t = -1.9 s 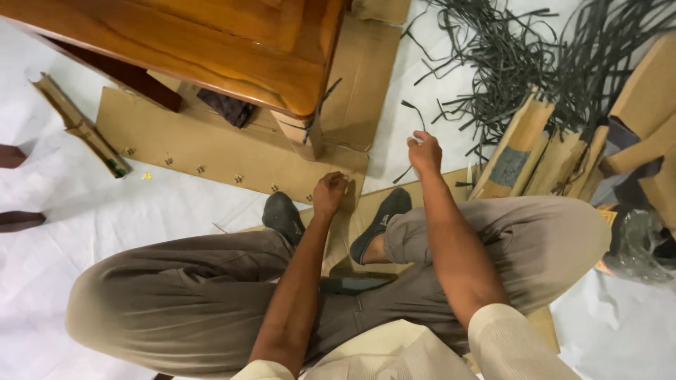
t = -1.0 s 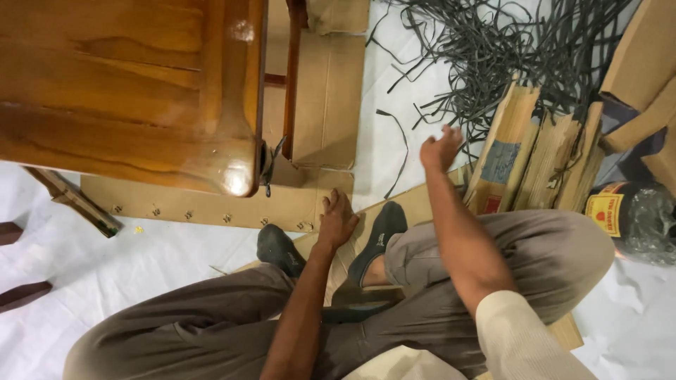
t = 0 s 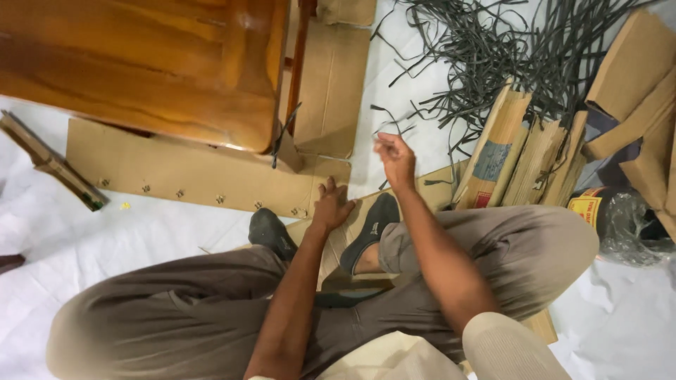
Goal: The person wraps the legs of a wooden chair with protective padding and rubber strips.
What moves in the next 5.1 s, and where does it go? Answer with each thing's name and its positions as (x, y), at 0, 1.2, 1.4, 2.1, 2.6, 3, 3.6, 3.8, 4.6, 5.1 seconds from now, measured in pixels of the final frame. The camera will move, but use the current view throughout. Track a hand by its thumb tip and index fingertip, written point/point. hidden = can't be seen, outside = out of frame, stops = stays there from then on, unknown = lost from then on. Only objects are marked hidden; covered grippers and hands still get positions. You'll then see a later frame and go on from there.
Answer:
black rubber strip: (397, 131) (327, 167) (320, 166) (323, 159) (278, 134) (234, 131) (232, 133) (233, 136) (249, 142) (256, 144)
left hand: (355, 205)/(346, 192) (323, 166)/(327, 171) (316, 166)/(321, 170) (274, 160)/(247, 163) (269, 150)/(230, 132) (225, 127)/(240, 109) (234, 127)/(238, 118) (237, 130)/(244, 127) (245, 146)/(248, 147) (251, 153)/(254, 153)
right hand: (381, 146)/(381, 136) (335, 160)/(332, 154) (329, 169)/(328, 169) (329, 122)/(330, 124) (288, 124)/(286, 119) (253, 147)/(252, 109) (253, 145)/(253, 112) (251, 147)/(255, 115) (270, 145)/(280, 127) (278, 143)/(282, 146)

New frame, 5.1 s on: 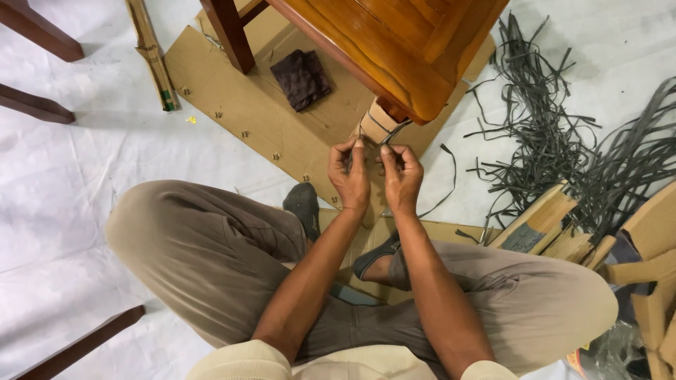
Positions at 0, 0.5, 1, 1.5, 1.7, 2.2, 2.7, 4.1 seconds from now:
left hand: (358, 145)/(358, 146) (371, 160)/(369, 162) (383, 166)/(382, 168) (371, 158)/(375, 160) (369, 154)/(370, 157) (370, 154)/(372, 166) (371, 146)/(372, 151) (369, 146)/(374, 147)

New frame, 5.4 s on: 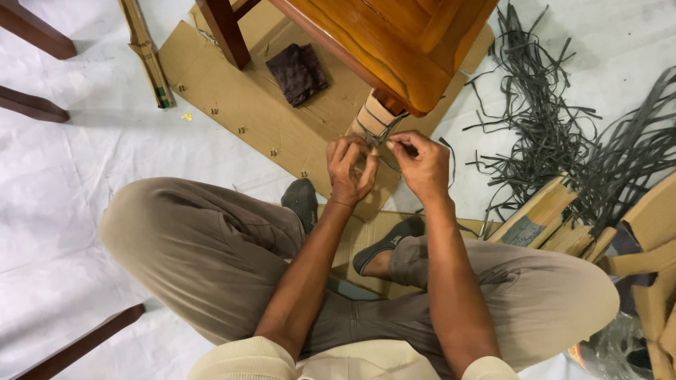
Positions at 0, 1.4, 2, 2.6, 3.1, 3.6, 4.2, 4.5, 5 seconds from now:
left hand: (373, 153)/(368, 152) (357, 137)/(362, 143) (364, 138)/(360, 145) (372, 141)/(365, 147) (376, 142)/(367, 146) (369, 139)/(369, 138) (375, 138)/(371, 142) (375, 138)/(370, 142) (381, 140)/(376, 142)
right hand: (389, 143)/(394, 138) (393, 140)/(396, 135) (389, 151)/(386, 144) (385, 150)/(380, 146) (381, 148)/(383, 144) stops

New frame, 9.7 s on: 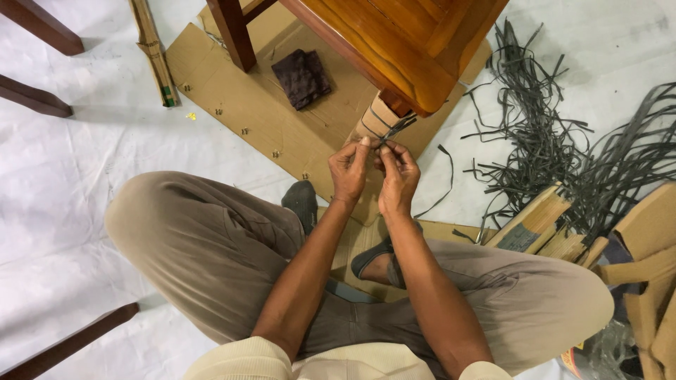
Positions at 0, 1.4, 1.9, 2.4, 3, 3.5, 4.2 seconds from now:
left hand: (366, 140)/(374, 143) (375, 145)/(372, 140) (377, 144)/(376, 140) (374, 138)/(377, 137) (363, 130)/(368, 133) (360, 129)/(348, 113) (353, 138)/(345, 124)

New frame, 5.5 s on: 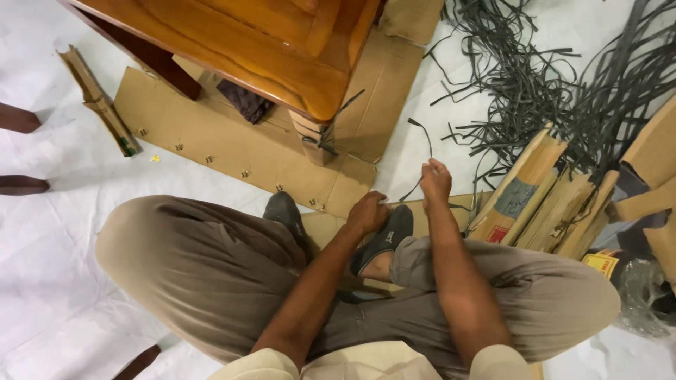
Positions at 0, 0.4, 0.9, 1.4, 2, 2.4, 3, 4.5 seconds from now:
black rubber strip: (452, 94) (452, 94) (452, 94) (446, 107) (418, 105) (364, 194) (394, 163) (413, 155)
left hand: (386, 207)/(383, 197) (378, 215)/(376, 203) (364, 197)/(364, 179) (367, 210)/(361, 178) (366, 199)/(362, 174) (357, 172)/(359, 168) (364, 195)/(365, 191) (369, 197)/(365, 179)
right hand: (424, 164)/(428, 160) (438, 158)/(453, 141) (435, 146)/(445, 128) (418, 126)/(428, 108) (389, 157)/(392, 147) (360, 198)/(360, 203) (396, 151)/(387, 149) (422, 160)/(427, 156)

